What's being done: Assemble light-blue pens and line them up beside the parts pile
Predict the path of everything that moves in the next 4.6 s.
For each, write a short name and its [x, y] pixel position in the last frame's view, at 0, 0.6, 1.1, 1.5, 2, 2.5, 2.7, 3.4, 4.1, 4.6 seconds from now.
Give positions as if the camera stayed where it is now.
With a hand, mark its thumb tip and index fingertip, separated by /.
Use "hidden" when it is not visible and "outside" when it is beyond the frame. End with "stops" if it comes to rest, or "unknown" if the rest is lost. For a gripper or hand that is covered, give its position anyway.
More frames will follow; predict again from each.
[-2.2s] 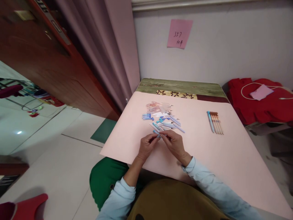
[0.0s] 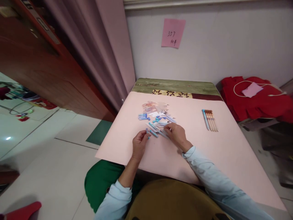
right hand: [167, 129]/[165, 129] [164, 126]/[162, 127] [159, 125]/[159, 127] [160, 126]/[161, 127] [162, 122]/[162, 124] [160, 123]/[161, 123] [162, 120]/[162, 120] [156, 133]/[155, 133] [155, 135]/[152, 134] [152, 119]/[152, 120]

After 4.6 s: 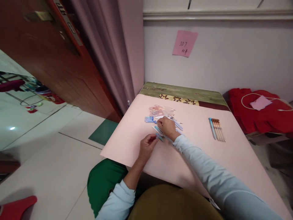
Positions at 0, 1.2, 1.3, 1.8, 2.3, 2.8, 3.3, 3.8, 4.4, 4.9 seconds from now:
light-blue pen grip section: [157, 137] [160, 139] [161, 139] [162, 142] [165, 142] [159, 138] [157, 137] [153, 133] [155, 135] [152, 136]
left hand: [158, 139]/[158, 137] [160, 142]/[160, 138] [160, 142]/[161, 139] [162, 145]/[164, 141] [164, 146]/[163, 142] [158, 138]/[158, 137] [155, 136]/[157, 138] [150, 132]/[151, 133] stops
right hand: [160, 122]/[159, 123] [165, 137]/[164, 137] [165, 138]/[165, 138] [164, 142]/[166, 141] [165, 144]/[164, 143] [162, 142]/[163, 136] [161, 147]/[158, 136] [183, 136]/[181, 137] [179, 142]/[179, 142] [177, 144]/[178, 142]

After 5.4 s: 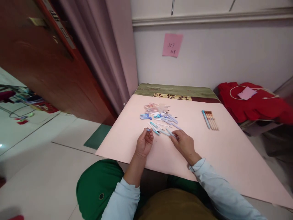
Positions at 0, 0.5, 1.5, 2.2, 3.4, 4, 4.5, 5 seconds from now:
light-blue pen barrel: [166, 134] [166, 134] [167, 141] [171, 137] hidden [170, 137] stops
right hand: [172, 136]/[173, 134] [176, 134]/[176, 133] [169, 141]/[170, 141] [173, 135]/[174, 135] [165, 139]/[164, 140] [169, 129]/[168, 130] [175, 116]/[173, 117] [175, 118]/[174, 117]

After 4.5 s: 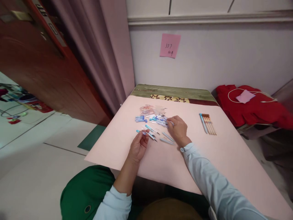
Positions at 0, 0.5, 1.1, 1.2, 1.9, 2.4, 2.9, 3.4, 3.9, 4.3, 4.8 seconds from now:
light-blue pen barrel: [167, 119] [167, 120] [167, 131] [165, 134] [164, 144] [161, 142] [163, 139] [163, 139] [161, 141] stops
left hand: [142, 132]/[144, 131] [142, 132]/[144, 131] [144, 134]/[145, 133] [143, 134]/[144, 133] [139, 133]/[141, 132] [141, 133]/[142, 132] [148, 135]/[149, 134] [144, 134]/[146, 134] [148, 135]/[150, 135] stops
right hand: [170, 120]/[169, 120] [170, 122]/[170, 121] [170, 135]/[169, 132] [168, 138]/[166, 135] [168, 144]/[167, 148] [163, 144]/[161, 141] [163, 140]/[163, 139] [165, 141]/[166, 139] [164, 143]/[164, 140] [162, 143]/[163, 142] [161, 143]/[162, 137]

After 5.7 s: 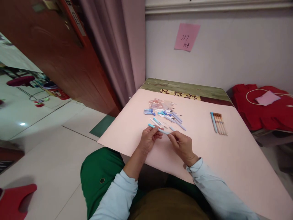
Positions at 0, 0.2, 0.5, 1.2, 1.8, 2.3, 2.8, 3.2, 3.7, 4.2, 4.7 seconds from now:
light-blue pen grip section: [152, 126] [153, 126] [154, 126] [154, 127] [156, 126] [163, 118] [170, 113] [175, 108] [174, 109] [170, 113] [170, 114]
light-blue pen barrel: [166, 133] [166, 133] [168, 133] [168, 135] [168, 134] [174, 125] [179, 120] [182, 116] [180, 116] [178, 118] [179, 119]
left hand: [159, 127]/[160, 128] [159, 127]/[159, 128] [160, 128]/[160, 127] [161, 129]/[161, 130] [162, 128]/[162, 129] [169, 120]/[167, 122] [172, 116]/[170, 119] [157, 113]/[160, 112] [158, 112]/[160, 112] [161, 109]/[159, 109] [162, 110]/[161, 109]
right hand: [169, 135]/[171, 137] [167, 137]/[169, 134] [170, 135]/[171, 134] [168, 136]/[169, 136] [165, 135]/[167, 132] [172, 128]/[172, 128] [178, 123]/[176, 123] [182, 119]/[180, 120] [181, 120]/[179, 120] stops

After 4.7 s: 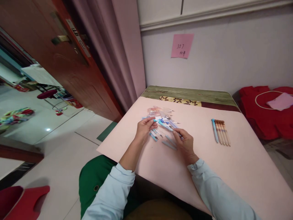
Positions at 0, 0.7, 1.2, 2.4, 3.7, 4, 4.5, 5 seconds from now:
light-blue pen grip section: [163, 125] [160, 125] [165, 119] [211, 122] [212, 125] stops
light-blue pen barrel: [171, 130] [170, 134] [171, 130] [213, 129] [214, 135] stops
small blue pen topper: [155, 120] [156, 122] [162, 115] [210, 117] [210, 120] stops
left hand: [155, 120]/[155, 119] [157, 121]/[156, 120] [148, 124]/[146, 121] [140, 130]/[140, 129] [142, 134]/[141, 133] [144, 131]/[145, 131] [149, 129]/[151, 131] [149, 129]/[151, 131]
right hand: [175, 132]/[173, 130] [171, 135]/[170, 133] [173, 133]/[173, 132] [213, 131]/[215, 131] [175, 131]/[175, 132] [180, 129]/[179, 131] [185, 127]/[184, 129] [178, 132]/[178, 134]

